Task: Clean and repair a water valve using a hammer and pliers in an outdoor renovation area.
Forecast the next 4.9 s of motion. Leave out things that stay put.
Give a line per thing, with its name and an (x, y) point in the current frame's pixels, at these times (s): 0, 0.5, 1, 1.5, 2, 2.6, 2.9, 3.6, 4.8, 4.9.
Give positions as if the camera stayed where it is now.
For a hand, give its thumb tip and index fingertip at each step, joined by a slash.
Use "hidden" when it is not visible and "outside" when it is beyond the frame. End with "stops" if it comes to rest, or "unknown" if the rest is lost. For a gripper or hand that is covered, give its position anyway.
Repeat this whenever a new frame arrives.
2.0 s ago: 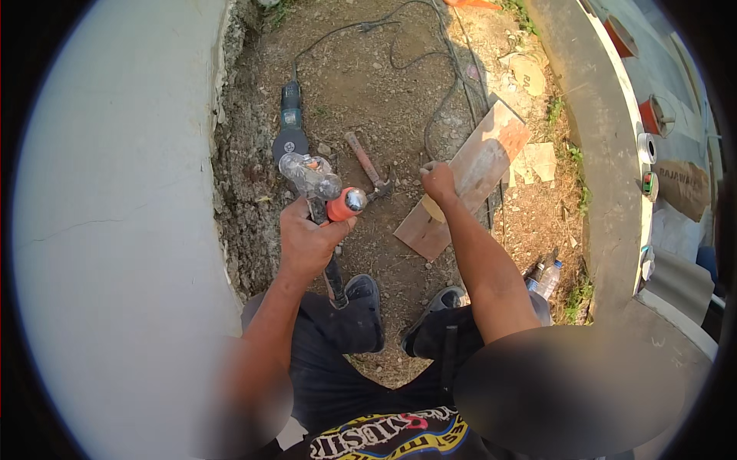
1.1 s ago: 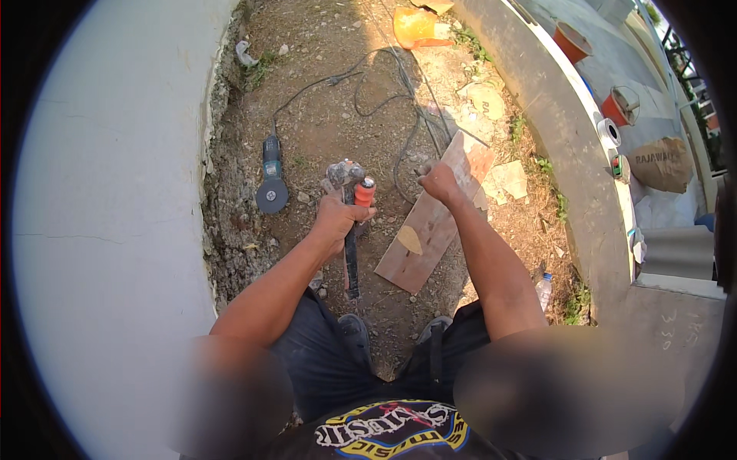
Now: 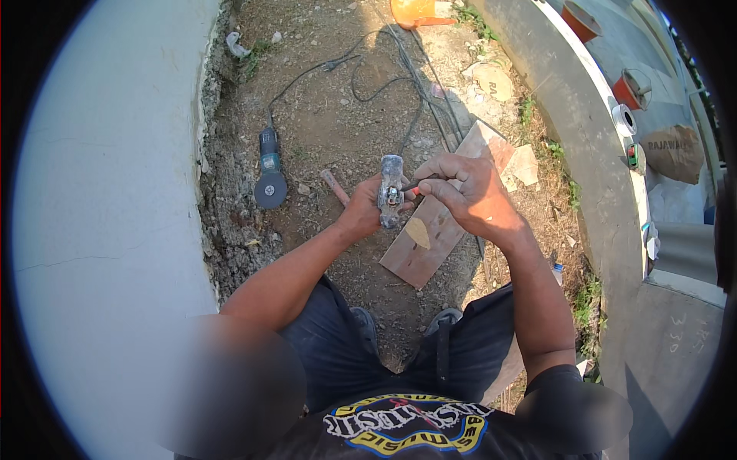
dusty ball-peen hammer with dark handle: (390, 195) (396, 201) (387, 204) (373, 206) (369, 209) (363, 185) (395, 194) (373, 194) (379, 200) (377, 200)
claw hammer with wooden handle: (339, 191) (339, 191) (339, 191) (339, 191) (339, 191) (348, 212) (350, 181) (343, 263) (456, 192) (456, 183)
thick dark metal nail: (410, 185) (408, 194) (391, 207) hidden hidden (357, 164) (393, 177) (368, 173) (380, 179) (378, 180)
left hand: (409, 206)/(410, 192) (410, 213)/(417, 183) (402, 212)/(408, 189) (379, 216)/(385, 199) (389, 196)/(383, 168) (363, 174)/(369, 177) (396, 184)/(400, 184) (373, 184)/(378, 182) (383, 189)/(387, 188) (382, 189)/(386, 188)
right hand: (429, 186)/(423, 180) (424, 191)/(420, 185) (394, 193)/(404, 189) (383, 177)/(393, 175) (375, 174)/(386, 172) (350, 248)/(357, 241) (353, 223)/(355, 209) (354, 271)/(355, 264) (457, 212)/(462, 206) (451, 212)/(461, 218)

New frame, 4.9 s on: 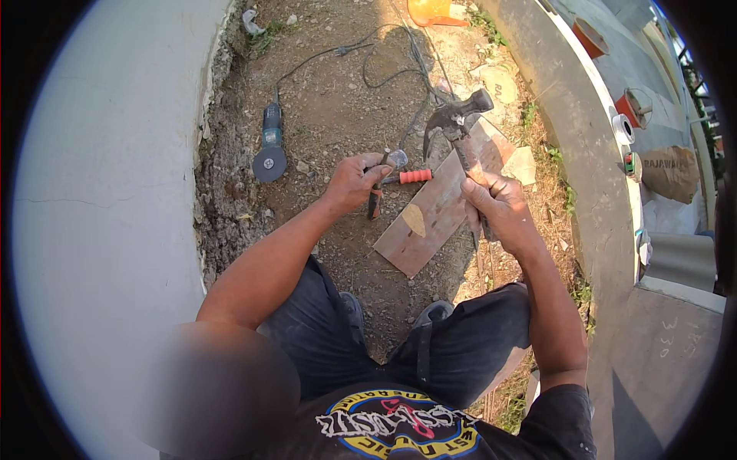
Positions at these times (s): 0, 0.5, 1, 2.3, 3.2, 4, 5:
dusty ball-peen hammer with dark handle: (381, 178) (389, 187) (399, 196) (392, 206) (390, 210) (380, 197) (382, 187)
claw hammer with wooden handle: (468, 155) (416, 145) (433, 150) (416, 162) (385, 178) (355, 143) (388, 143)
thick dark metal nail: (385, 159) (389, 183) (413, 193) (404, 203) hidden (364, 180) (368, 167)
left hand: (388, 167)/(392, 168) (400, 188)/(403, 181) (398, 211)/(399, 186) (388, 219)/(396, 198) (392, 218)/(398, 203) (382, 183)/(385, 178) (379, 172)/(383, 173)
right hand: (458, 189)/(467, 198) (404, 175)/(414, 179) (428, 185)/(436, 187) (418, 196)/(429, 197) (403, 201)/(417, 199) (375, 166)/(391, 166) (420, 167)/(412, 130)

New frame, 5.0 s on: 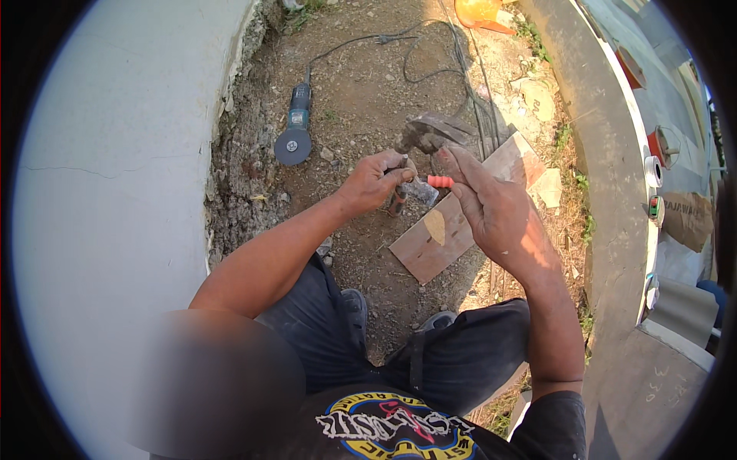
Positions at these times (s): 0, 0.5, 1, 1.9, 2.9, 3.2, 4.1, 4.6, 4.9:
claw hammer with wooden handle: (447, 159) (452, 161) (471, 152) (491, 159) (466, 187) (457, 189) stops
thick dark metal nail: (397, 167) (397, 169) (404, 167) (410, 166) (409, 167) (402, 172) (405, 181) stops
left hand: (408, 174)/(412, 175) (411, 173)/(413, 177) (411, 186)/(412, 175) (410, 197)/(406, 175) (405, 191)/(408, 168) (408, 181)/(410, 168) (401, 185)/(404, 178) stops
right hand: (462, 183)/(460, 141) (465, 186)/(458, 148) (469, 180)/(466, 142) (493, 194)/(499, 148) (468, 207)/(470, 175) (461, 214)/(463, 181) (459, 216)/(461, 182) (464, 214)/(467, 181) (463, 217)/(466, 185)

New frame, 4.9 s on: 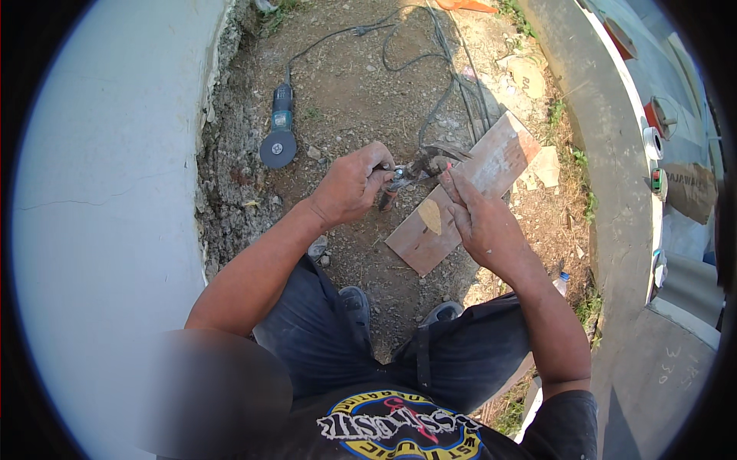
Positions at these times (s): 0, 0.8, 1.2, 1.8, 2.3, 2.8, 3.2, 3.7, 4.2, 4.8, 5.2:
dusty ball-peen hammer with dark handle: (396, 183) (395, 181) (395, 181) (396, 183) (399, 182) (406, 174) (407, 173) (398, 180) (397, 176) (389, 182) (389, 173)
claw hammer with wooden handle: (447, 179) (446, 177) (446, 176) (445, 176) (448, 177) (505, 148) (522, 144) (447, 179) (444, 178) (446, 168) (451, 169)
left hand: (386, 176)/(390, 167) (394, 161)/(393, 156) (392, 164)/(396, 159) (398, 166)/(397, 160) (402, 173)/(399, 167) (403, 172)/(403, 163) (406, 173)/(405, 162) (402, 169)/(402, 159) (395, 170)/(398, 162) stops
right hand: (455, 206)/(455, 172) (454, 203)/(451, 171) (455, 204)/(456, 171) (455, 203)/(453, 172) (455, 202)/(451, 173) (490, 186)/(504, 136) (500, 184)/(522, 131) (459, 202)/(458, 169) (452, 203)/(448, 172) (461, 207)/(457, 165) (459, 205)/(459, 162)

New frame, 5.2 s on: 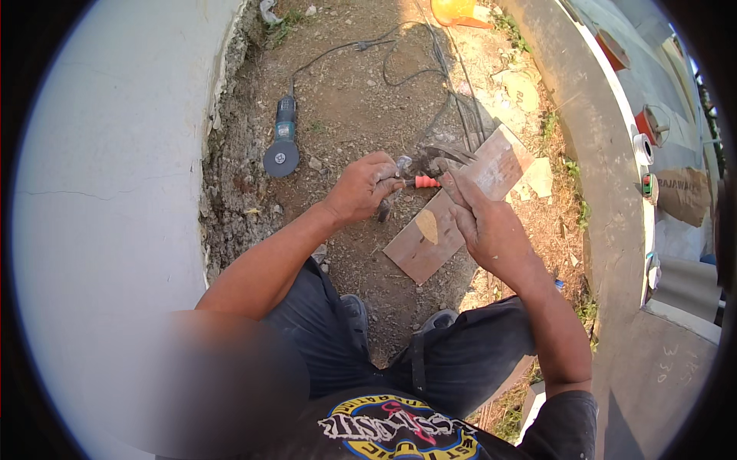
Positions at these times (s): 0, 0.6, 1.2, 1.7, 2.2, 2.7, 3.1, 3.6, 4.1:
dusty ball-peen hammer with dark handle: (389, 182) (392, 182) (395, 158) (390, 165) (395, 162) (404, 163) (410, 163) (401, 169) (403, 184)
claw hammer with wooden handle: (449, 177) (435, 196) (506, 174) (566, 157) (683, 197) (574, 162) (693, 229) (506, 197) (509, 215)
thick dark metal nail: hidden hidden (423, 142) (413, 155) (414, 153) (422, 154) (428, 156) (421, 162) (424, 179)
left hand: (397, 182)/(399, 177) (395, 197)/(390, 174) (403, 167)/(394, 155) (403, 176)/(396, 166) (411, 177)/(403, 166) (421, 179)/(413, 168) (422, 182)/(413, 167) (419, 187)/(408, 171) (416, 200)/(407, 181)
right hand: (456, 210)/(456, 171) (445, 218)/(444, 187) (497, 201)/(506, 164) (542, 185)/(551, 151) (631, 184)/(639, 149) (588, 206)/(601, 170) (655, 227)/(661, 187) (547, 219)/(558, 186) (569, 234)/(577, 200)

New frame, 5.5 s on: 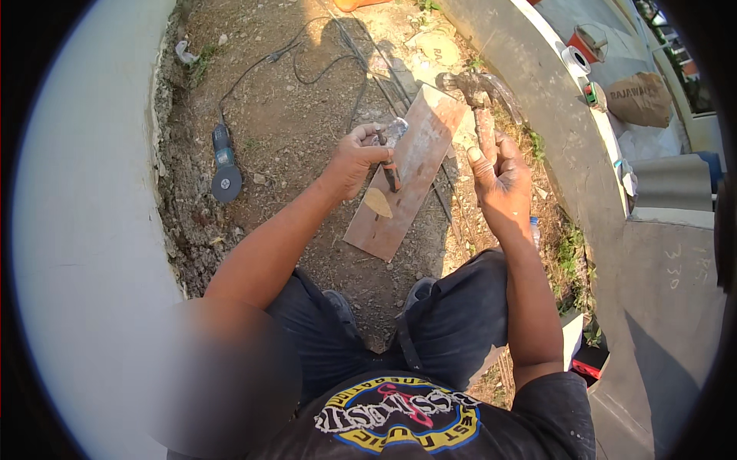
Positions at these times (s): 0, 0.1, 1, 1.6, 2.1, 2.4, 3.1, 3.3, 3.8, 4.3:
dusty ball-peen hammer with dark handle: (388, 149) (395, 151) (553, 83) (659, 137) (658, 137) (654, 136) (654, 142) (653, 137) (653, 137) (650, 129)
claw hammer with wooden handle: (485, 127) (503, 125) (683, 236) hidden hidden hidden hidden hidden hidden hidden
thick dark metal nail: (381, 138) (386, 139) (545, 66) (667, 119) (673, 128) (672, 130) (676, 137) (675, 134) (676, 133) (670, 124)
left hand: (393, 150)/(389, 131) (399, 155)/(393, 133) (561, 104)/(557, 86) (668, 147)/(666, 128) (669, 147)/(667, 135) (665, 147)/(661, 136) (669, 152)/(666, 138) (668, 149)/(666, 136) stops
right hand: (471, 152)/(479, 132) (487, 152)/(492, 138) (674, 237)/(680, 234) unknown

